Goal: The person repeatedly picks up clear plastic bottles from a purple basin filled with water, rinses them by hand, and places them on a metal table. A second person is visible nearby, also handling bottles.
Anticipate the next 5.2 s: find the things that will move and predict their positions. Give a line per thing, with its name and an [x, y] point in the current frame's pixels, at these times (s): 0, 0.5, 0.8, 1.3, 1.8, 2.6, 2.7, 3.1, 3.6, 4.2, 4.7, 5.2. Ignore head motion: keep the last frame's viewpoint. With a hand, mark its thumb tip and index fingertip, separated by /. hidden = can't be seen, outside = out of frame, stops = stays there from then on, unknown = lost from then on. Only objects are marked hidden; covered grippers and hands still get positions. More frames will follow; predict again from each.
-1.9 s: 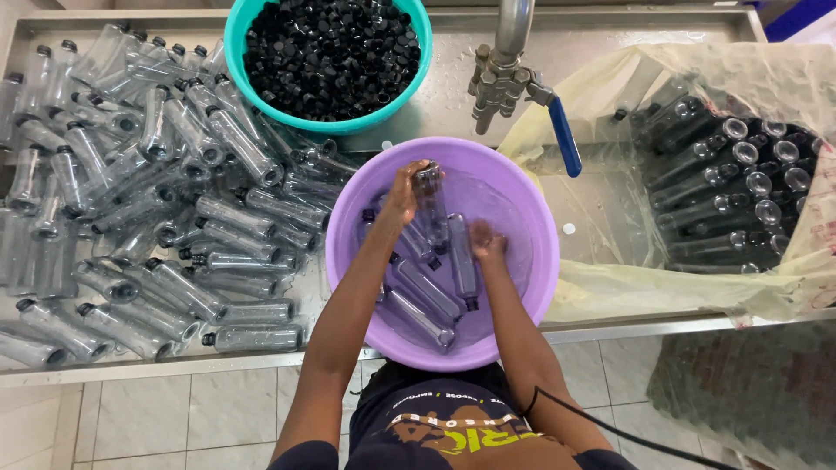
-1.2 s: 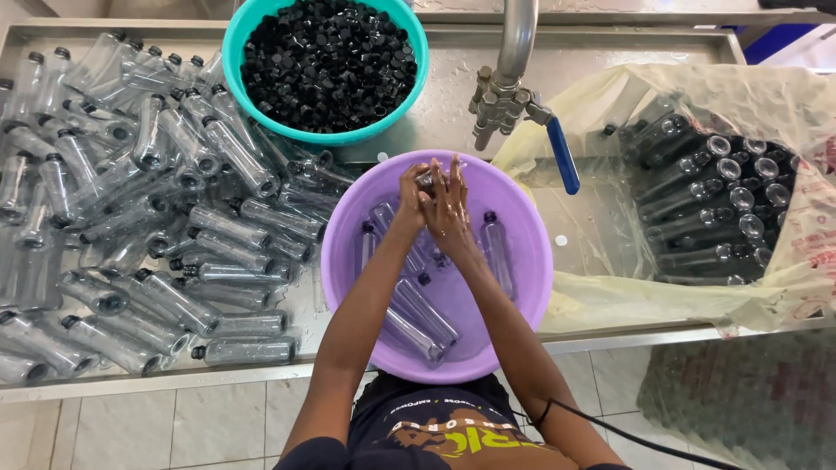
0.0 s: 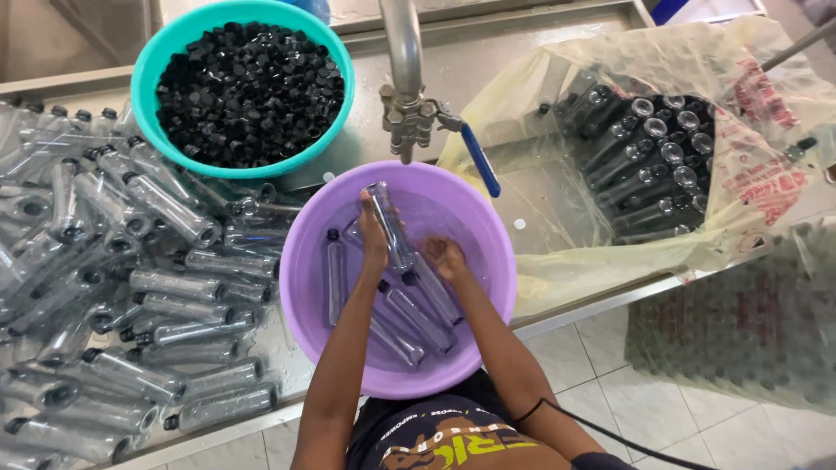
clear plastic bottle with black cap: [389, 231] [394, 255] [382, 240] [377, 227] [318, 209] outside stops
clear plastic bottle with black cap: hidden hidden hidden hidden [315, 257] [315, 257] [315, 257] [315, 257] [315, 257] [353, 243] [375, 276] [382, 282]
left hand: [362, 194]/[385, 198] [380, 205]/[383, 198] [365, 182]/[369, 189] [373, 193]/[346, 193] [347, 199]/[307, 184] [70, 245]/[45, 204] [69, 252]/[49, 211] [90, 253]/[44, 214] [332, 275]/[319, 250] [350, 266]/[327, 248] [331, 269]/[302, 248] [304, 276]/[308, 266]
right hand: [439, 233]/[430, 234] [412, 191]/[398, 188] [446, 215]/[434, 213] [406, 196]/[390, 191] [394, 210]/[386, 210] [444, 270]/[437, 269] [447, 271]/[439, 270] [430, 260]/[426, 253] [366, 272]/[383, 238] [388, 247]/[402, 217] [411, 210]/[395, 224] [399, 229]/[372, 239]

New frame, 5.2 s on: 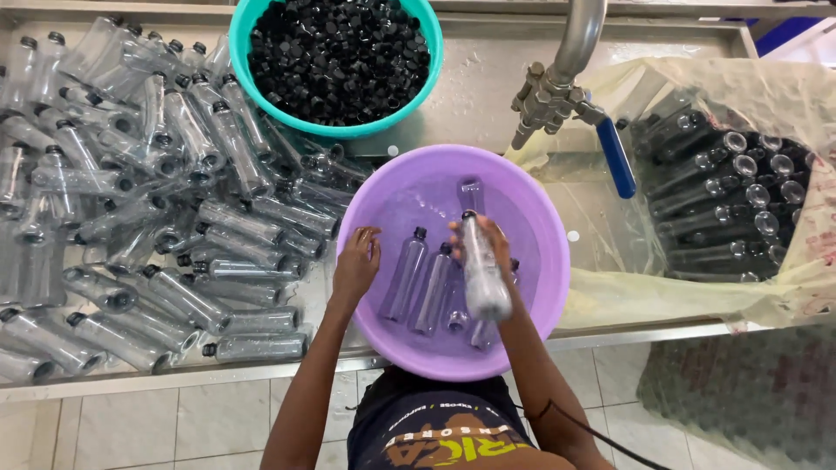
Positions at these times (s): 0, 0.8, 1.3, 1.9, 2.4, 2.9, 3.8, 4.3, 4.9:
clear plastic bottle with black cap: [481, 265] [452, 260] [422, 229] [408, 245] [405, 251] [415, 246] [415, 221] [405, 258] [399, 197]
left hand: [378, 242]/[383, 233] [382, 242]/[386, 225] [441, 249]/[415, 210] [399, 195]/[403, 203] [386, 198]/[400, 206] [400, 200]/[401, 188] [434, 219]/[425, 193] [419, 228]/[404, 227] [426, 180]/[403, 170]
right hand: [482, 215]/[452, 219] [451, 217]/[437, 221] [433, 205]/[423, 207] [412, 169]/[394, 173] [441, 219]/[439, 223] [408, 216]/[408, 196] [427, 211]/[413, 221] [442, 203]/[431, 196] [443, 220]/[435, 216]

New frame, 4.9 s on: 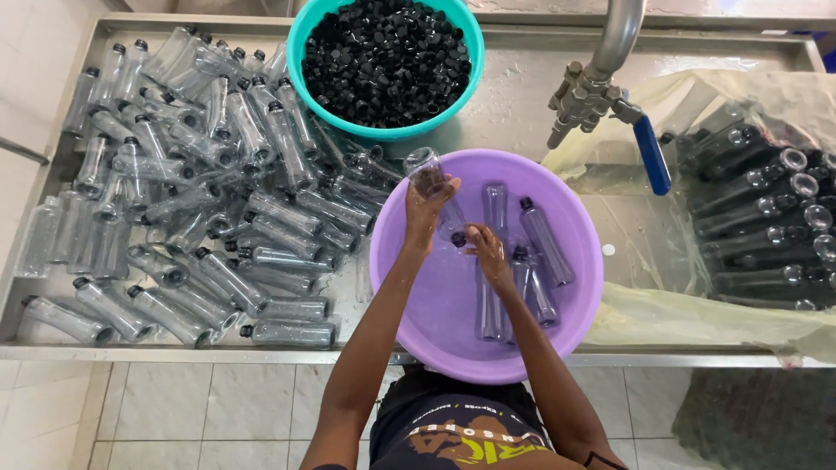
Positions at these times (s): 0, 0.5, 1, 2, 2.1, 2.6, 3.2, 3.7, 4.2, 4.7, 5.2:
clear plastic bottle with black cap: [435, 196] [302, 261] [338, 297] [351, 301] stops
clear plastic bottle with black cap: [489, 298] [489, 298] [489, 298] [467, 274] [465, 274] [468, 273] [468, 271] [506, 247] [516, 245] [496, 249] [502, 289]
left hand: [462, 183]/[440, 173] [318, 256]/[302, 250] [360, 285]/[326, 269] [405, 260]/[397, 238] [405, 260]/[399, 239] [405, 260]/[402, 246] [405, 260]/[403, 250] [404, 259]/[403, 249] [405, 262]/[403, 253] [407, 253]/[406, 243] [408, 252]/[406, 239]
right hand: [475, 225]/[468, 222] [477, 270]/[489, 251] [461, 282]/[483, 248] [450, 260]/[465, 227] [447, 259]/[461, 227] [448, 257]/[465, 226] [445, 258]/[464, 222] [506, 220]/[536, 194] [517, 228]/[504, 230] [505, 222]/[493, 219] [491, 229]/[471, 238]

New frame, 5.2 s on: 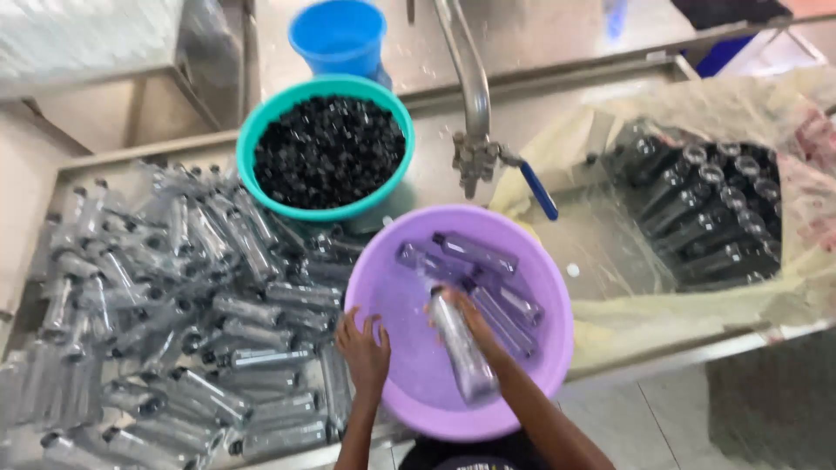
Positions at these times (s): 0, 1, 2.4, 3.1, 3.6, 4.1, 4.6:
clear plastic bottle with black cap: [461, 343] [391, 315] [415, 320] [409, 320] [414, 345] [426, 340] [434, 369]
left hand: [378, 323]/[375, 312] [404, 298]/[384, 294] [396, 291]/[412, 282] [372, 293]/[378, 280] [423, 300]/[402, 295] [402, 291]/[407, 288] [420, 314]/[401, 323]
right hand: [450, 285]/[433, 298] [453, 309]/[447, 311] [429, 304]/[413, 339] [419, 317]/[413, 326] [443, 293]/[431, 286] [433, 299]/[425, 296] [439, 298]/[429, 294]

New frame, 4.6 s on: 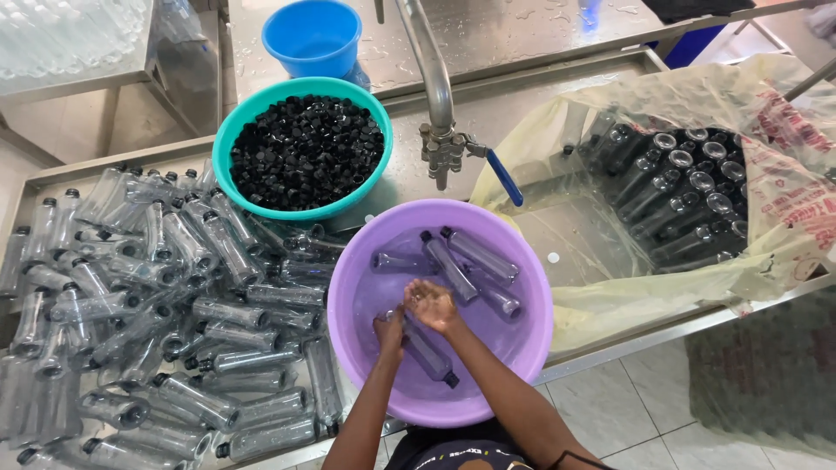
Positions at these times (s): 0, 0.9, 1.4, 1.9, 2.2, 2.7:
clear plastic bottle with black cap: [423, 350] [327, 272] [290, 285] [256, 381] [317, 371] hidden
clear plastic bottle with black cap: [448, 266] [448, 266] [436, 267] [429, 273] [433, 276] [422, 271]
left hand: [407, 297]/[389, 308] [328, 255]/[291, 246] [281, 275]/[238, 259] [228, 369]/[202, 379] [312, 344]/[280, 343] [345, 311]/[325, 295]
right hand: [425, 281]/[415, 277] [449, 296]/[466, 268] [441, 304]/[459, 271] [438, 318]/[453, 278] [440, 317]/[455, 287] [409, 271]/[427, 241]

